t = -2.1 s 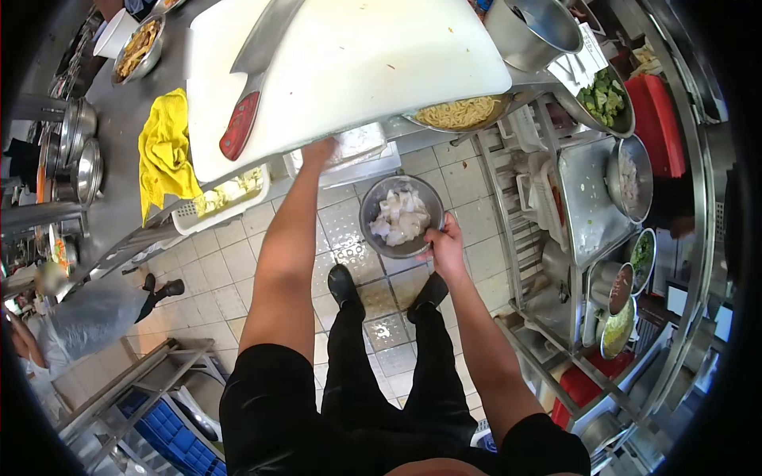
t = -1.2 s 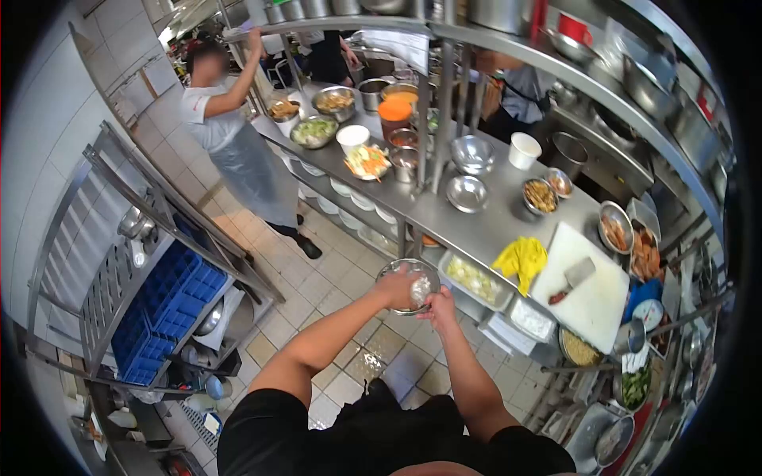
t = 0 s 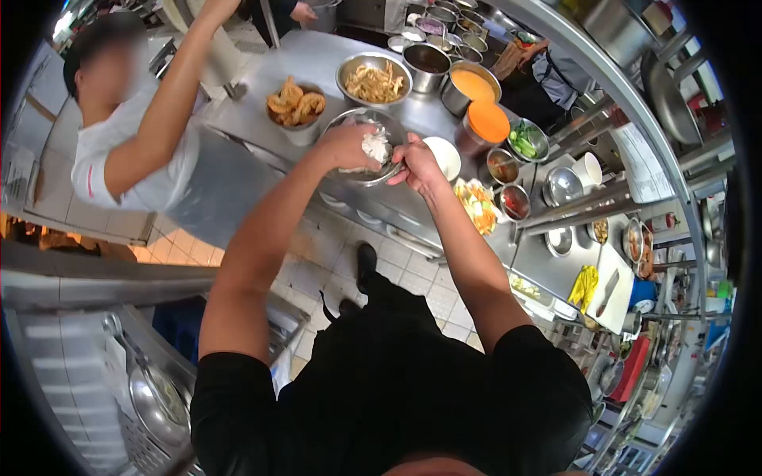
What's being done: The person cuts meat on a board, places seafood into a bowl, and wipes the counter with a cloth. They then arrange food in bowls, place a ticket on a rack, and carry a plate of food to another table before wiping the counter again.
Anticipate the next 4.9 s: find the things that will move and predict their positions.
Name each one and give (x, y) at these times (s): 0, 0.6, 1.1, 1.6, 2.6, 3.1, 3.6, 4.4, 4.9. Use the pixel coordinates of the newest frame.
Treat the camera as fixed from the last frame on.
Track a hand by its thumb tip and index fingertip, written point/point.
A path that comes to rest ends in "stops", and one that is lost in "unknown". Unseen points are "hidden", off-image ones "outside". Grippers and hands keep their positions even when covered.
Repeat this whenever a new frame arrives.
small steel seafood bowl: (366, 146) (320, 40) (312, 71) hidden hidden hidden hidden hidden hidden
left hand: (373, 161)/(377, 135) (313, 31)/(317, 21) (213, 65)/(214, 61) (254, 324)/(250, 319) outside outside outside outside outside
right hand: (393, 154)/(395, 140) (333, 52)/(336, 47) (317, 69)/(317, 69) (288, 59)/(289, 55) (286, 452)/(284, 449) outside outside outside outside

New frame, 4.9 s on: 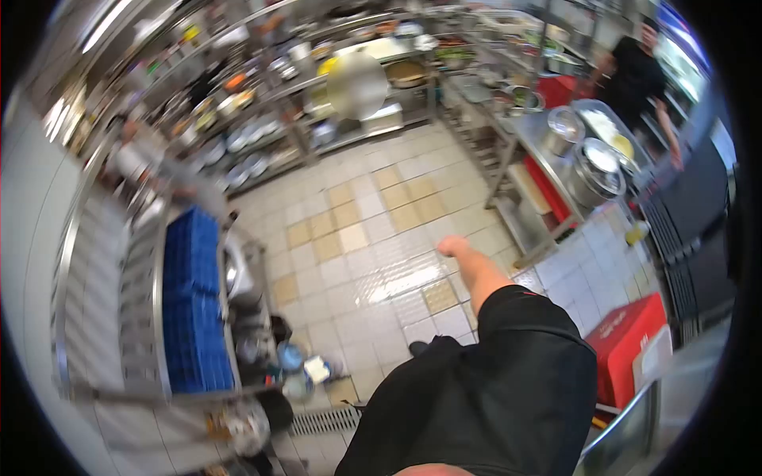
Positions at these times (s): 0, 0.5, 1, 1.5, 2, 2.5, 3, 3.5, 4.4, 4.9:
left hand: (265, 403)/(266, 404) (273, 247)/(272, 250) (376, 98)/(377, 95) (306, 134)/(303, 133) (320, 119)/(315, 123) (305, 144)/(302, 146) (326, 57)/(326, 56) (317, 67)/(317, 65) (196, 111)/(193, 115) (197, 115)/(195, 118)
right hand: (440, 250)/(445, 249) (526, 304)/(531, 305) (444, 332)/(446, 335) (515, 169)/(516, 175) (473, 130)/(473, 137) (459, 157)/(457, 160) (388, 85)/(385, 87) (337, 58)/(336, 60) (269, 129)/(270, 131) (269, 122)/(271, 124)

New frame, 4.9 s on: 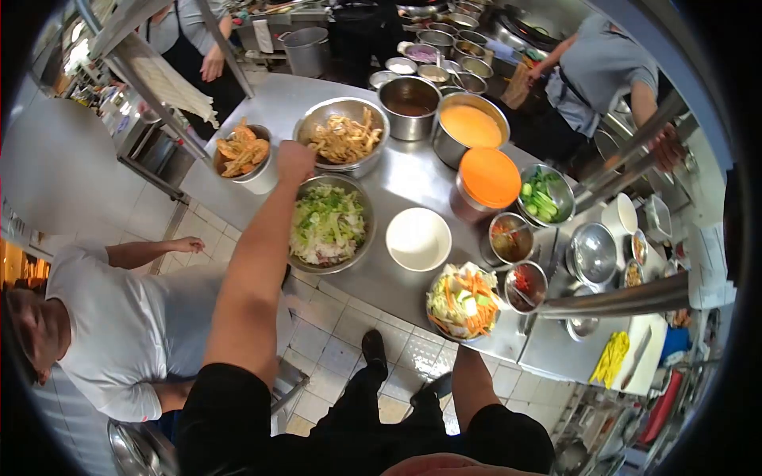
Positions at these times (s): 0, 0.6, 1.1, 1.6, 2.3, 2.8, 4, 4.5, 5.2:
white square plate: hidden (459, 379) (566, 406) (599, 358) (642, 346) (640, 355) (626, 390) (654, 365) (652, 359)
wide white paper tub: (418, 239) (418, 239) (418, 239) (426, 234) (609, 367) (611, 345) stops
steel colander bowl: (342, 136) (348, 137) (348, 137) (348, 137) (348, 137) (348, 137) (349, 137) (503, 221) (653, 368)
pile of fried food strips: (344, 138) (349, 138) (349, 138) (349, 138) (349, 138) (349, 138) (343, 128) (469, 208) (633, 361)
left hand: (309, 158)/(301, 159) (355, 221)/(366, 204) (399, 274)/(402, 254) (422, 268)/(417, 259) (602, 387)/(604, 382) (584, 351)/(576, 350) (325, 145)/(308, 139) (458, 252)/(444, 246) (638, 384)/(641, 372)
right hand: (457, 310)/(455, 307) (475, 393)/(475, 393) (570, 422)/(563, 423) (605, 377)/(595, 382) (650, 358)/(641, 361) (652, 359)/(642, 368) (627, 406)/(616, 410) (653, 381)/(646, 383) (671, 375)/(673, 371)

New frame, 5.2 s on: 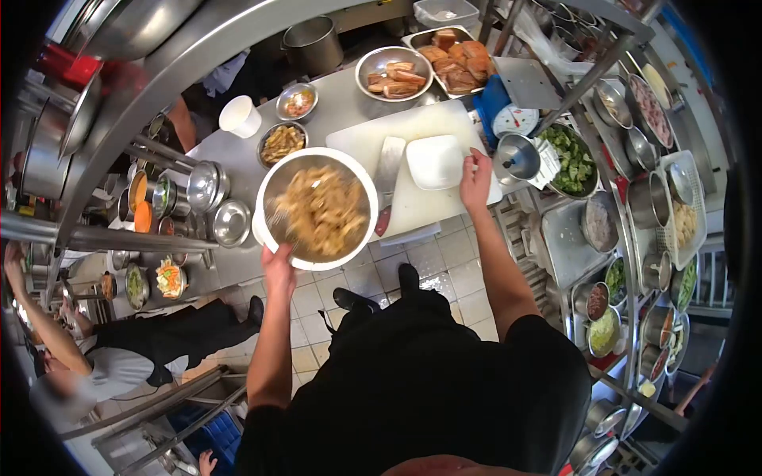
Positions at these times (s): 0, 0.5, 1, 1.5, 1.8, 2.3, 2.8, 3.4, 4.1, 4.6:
steel colander bowl: (317, 208) (435, 139) (444, 128) (385, 99) (363, 140) (398, 166) (463, 196) (449, 222) (371, 266) (274, 266)
pile of fried food strips: (319, 212) (426, 144) (425, 157) (426, 156) (437, 161) stops
left hand: (288, 247)/(281, 232) (402, 158)/(407, 142) (421, 154)/(423, 149) (354, 118)/(353, 108) (337, 174)/(332, 165) (378, 210)/(375, 210) (445, 239)/(444, 246) (429, 267)/(423, 277) (368, 307)/(368, 315) (280, 306)/(277, 302)
right hand: (466, 160)/(473, 150) (431, 170)/(466, 133) (422, 172)/(425, 138) (439, 169)/(445, 145) (530, 214)/(546, 207) (572, 254)/(594, 252) (587, 234)/(586, 240) (585, 253)/(591, 249) (536, 289)/(535, 291) (517, 297)/(515, 298)

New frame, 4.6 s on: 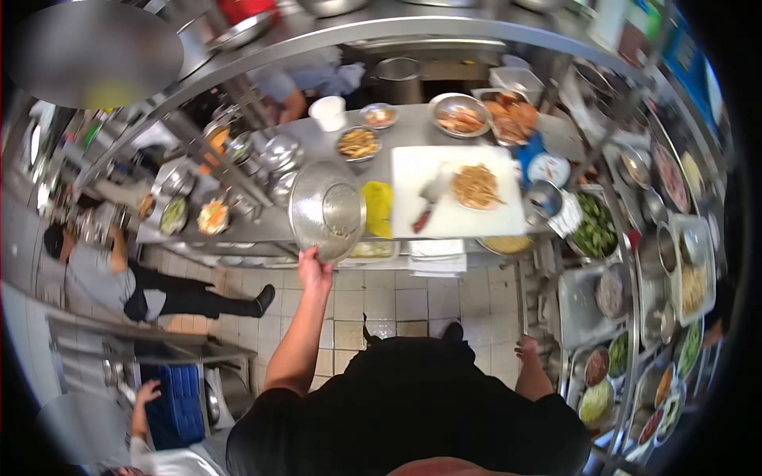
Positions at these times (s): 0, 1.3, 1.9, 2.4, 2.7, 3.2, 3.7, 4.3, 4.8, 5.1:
yellow cloth: (377, 208) (377, 208) (377, 208) (370, 205) (372, 207) (366, 214) (327, 168) (285, 225) (262, 267) (339, 194)
wide white paper tub: (332, 196) (332, 196) (332, 196) (332, 196) (332, 196) (328, 214) (265, 278) (252, 272) (230, 237) (300, 216)
steel colander bowl: (326, 211) (167, 175) (176, 179) stops
left hand: (315, 246)/(314, 243) (165, 185)/(160, 189) (162, 198)/(162, 198) (240, 264)/(244, 264) (267, 297)/(273, 296) (308, 233)/(308, 224) (260, 298)/(259, 297) (244, 292)/(242, 290) (219, 260)/(218, 256) (275, 237)/(278, 231)
right hand: (521, 337)/(518, 339) (367, 313)/(366, 319) (338, 312)/(349, 316) (350, 213)/(369, 200) (363, 221)/(368, 205) (363, 215)/(373, 204) (315, 173)/(316, 158) (269, 232)/(275, 217) (262, 265)/(255, 254) (332, 212)/(333, 197)

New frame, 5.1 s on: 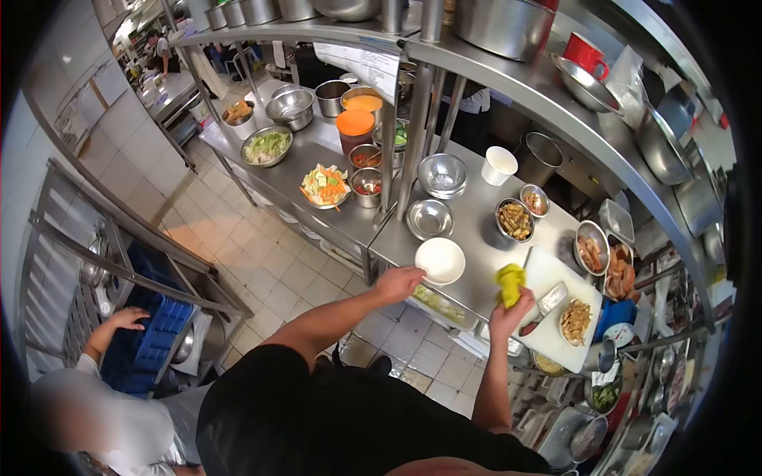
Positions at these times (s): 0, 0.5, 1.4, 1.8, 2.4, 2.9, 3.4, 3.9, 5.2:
small steel seafood bowl: hidden (287, 92) (287, 92) (287, 92) (287, 92) (287, 92) (285, 96) (270, 75) (415, 423)
yellow cloth: (511, 283) (495, 287) stops
left hand: (419, 278)/(423, 273) (346, 281)/(350, 264) (277, 262)/(279, 260) (266, 266)/(265, 268) (227, 171)/(229, 176) (208, 93)/(211, 94) (283, 99)/(283, 101) (269, 81)/(269, 81) (406, 403)/(400, 402)
right hand: (500, 299)/(514, 288) (489, 292)/(507, 282) (398, 341)/(399, 341) (394, 351)/(393, 354) (367, 300)/(365, 302) (319, 303)/(321, 309) (320, 331)/(321, 334) (302, 358)/(300, 364) (403, 444)/(402, 444)

